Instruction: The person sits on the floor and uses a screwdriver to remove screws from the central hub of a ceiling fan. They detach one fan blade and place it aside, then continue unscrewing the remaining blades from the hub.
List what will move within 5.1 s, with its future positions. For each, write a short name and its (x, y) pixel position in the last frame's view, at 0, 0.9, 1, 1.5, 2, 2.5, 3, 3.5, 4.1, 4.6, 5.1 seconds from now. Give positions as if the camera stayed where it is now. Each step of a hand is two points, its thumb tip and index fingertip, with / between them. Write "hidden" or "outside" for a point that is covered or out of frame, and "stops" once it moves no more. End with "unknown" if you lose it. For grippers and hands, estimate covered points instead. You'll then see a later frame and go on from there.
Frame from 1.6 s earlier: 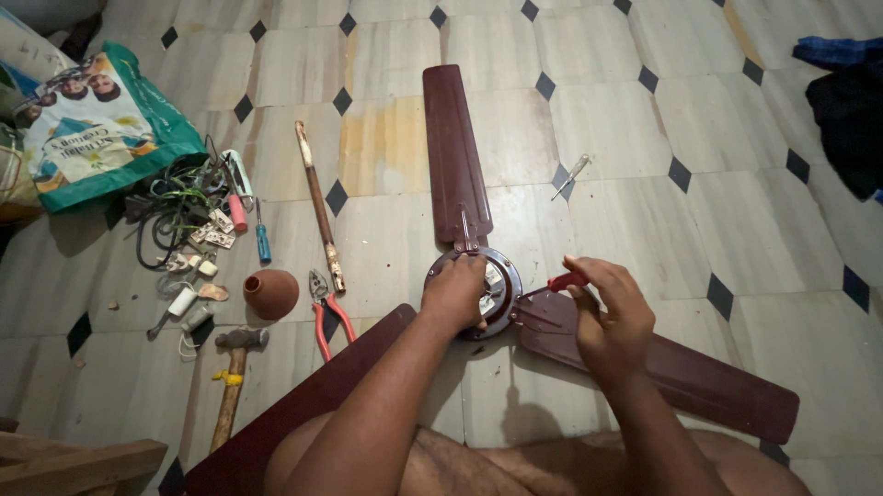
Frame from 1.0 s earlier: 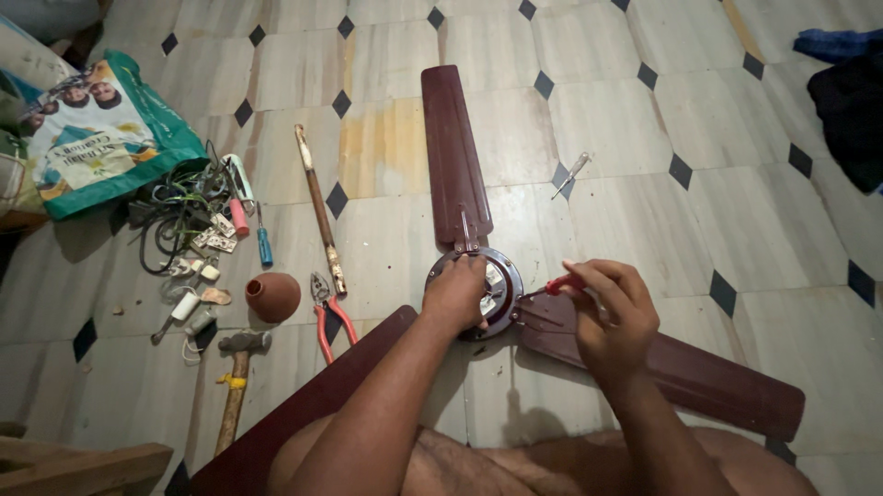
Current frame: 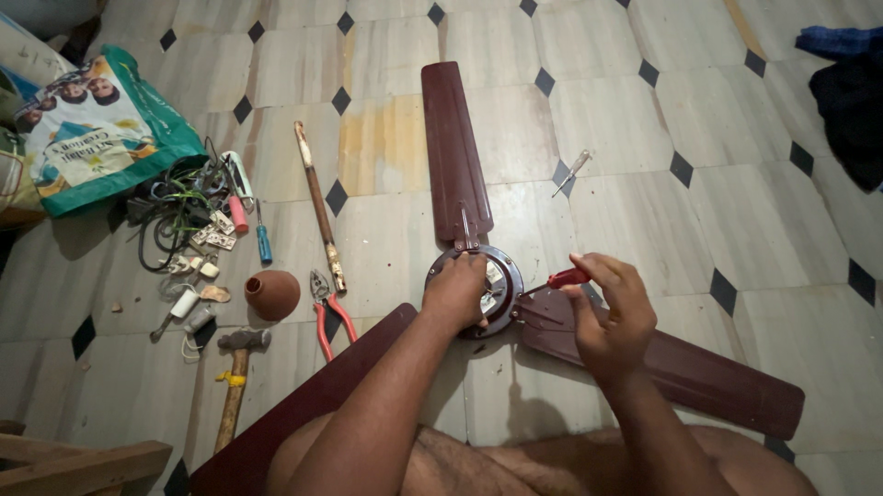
right hand: (566, 286)/(581, 259) (562, 282)/(568, 263) (569, 274)/(568, 261) (591, 282)/(580, 253) (570, 281)/(577, 253) (563, 274)/(570, 254) (571, 278)/(576, 254) (570, 275)/(568, 248) (556, 282)/(558, 262) (566, 276)/(555, 259) (575, 275)/(569, 256)

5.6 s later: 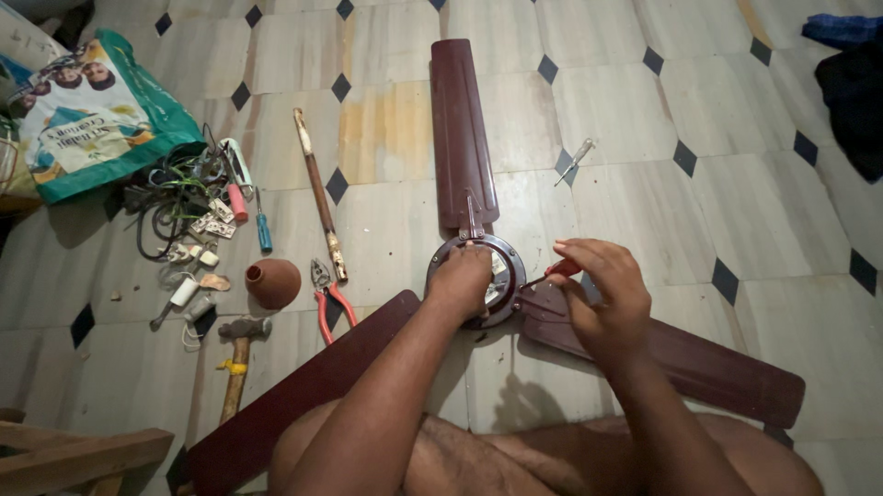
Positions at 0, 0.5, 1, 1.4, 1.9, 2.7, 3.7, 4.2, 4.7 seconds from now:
right hand: (555, 279)/(564, 255) (574, 264)/(566, 245) (572, 263)/(573, 245) (570, 265)/(573, 244) (588, 267)/(575, 241) (580, 267)/(580, 240) (589, 261)/(578, 244) (581, 266)/(576, 240) (568, 271)/(578, 247)

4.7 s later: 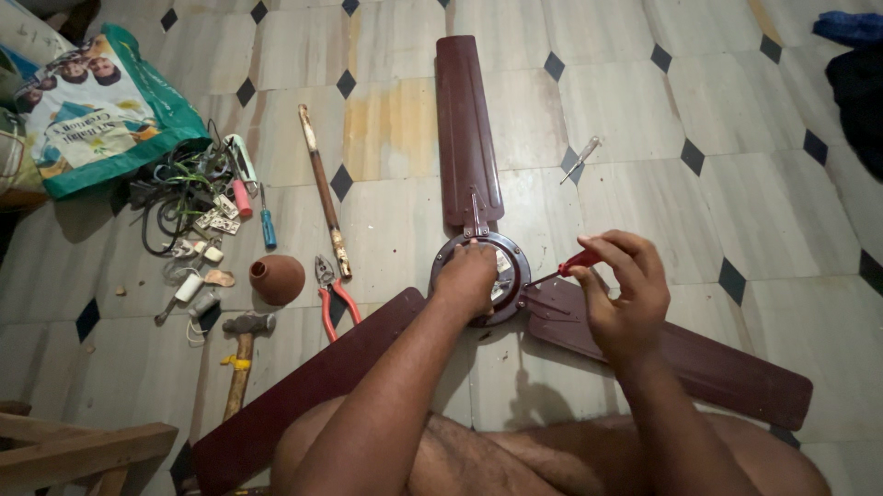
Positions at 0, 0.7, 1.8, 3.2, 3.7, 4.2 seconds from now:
left hand: (489, 314)/(483, 253) (487, 313)/(483, 256) (516, 298)/(486, 257) (517, 300)/(492, 246) (522, 294)/(461, 216) (519, 297)/(437, 241)

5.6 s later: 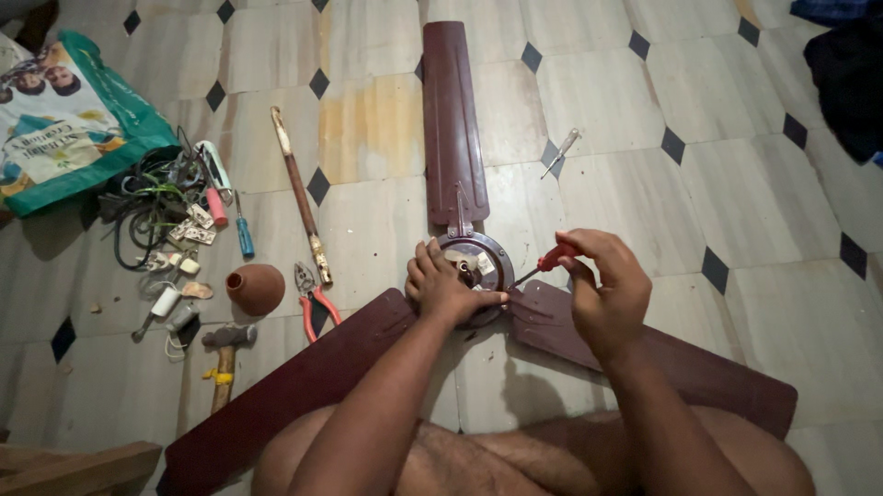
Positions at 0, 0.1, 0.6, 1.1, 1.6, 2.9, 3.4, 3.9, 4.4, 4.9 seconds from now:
red-handled screwdriver: (548, 260) (546, 259) (539, 263) (544, 268) (546, 263) (539, 268) (541, 268) (534, 276) (544, 270) (543, 267)
right hand: (563, 254)/(564, 235) (556, 257)/(560, 232) (540, 264)/(545, 242) (557, 263)/(553, 241) (558, 258)/(559, 237) (548, 262)/(540, 248) (552, 266)/(545, 246) (529, 280)/(544, 260) (549, 260)/(549, 249) (552, 263)/(555, 243)

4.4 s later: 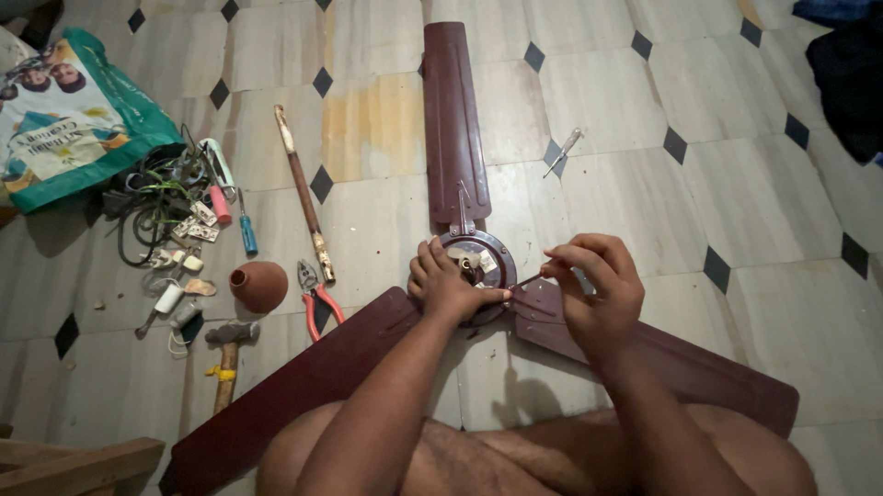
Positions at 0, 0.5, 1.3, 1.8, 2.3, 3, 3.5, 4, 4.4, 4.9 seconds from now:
right hand: (553, 260)/(553, 249) (556, 264)/(558, 244) (555, 270)/(549, 242) (553, 273)/(537, 246) (534, 272)/(548, 242) (567, 263)/(552, 236) (541, 270)/(549, 243) (556, 254)/(553, 237) (540, 264)/(549, 245) (552, 274)/(540, 247)

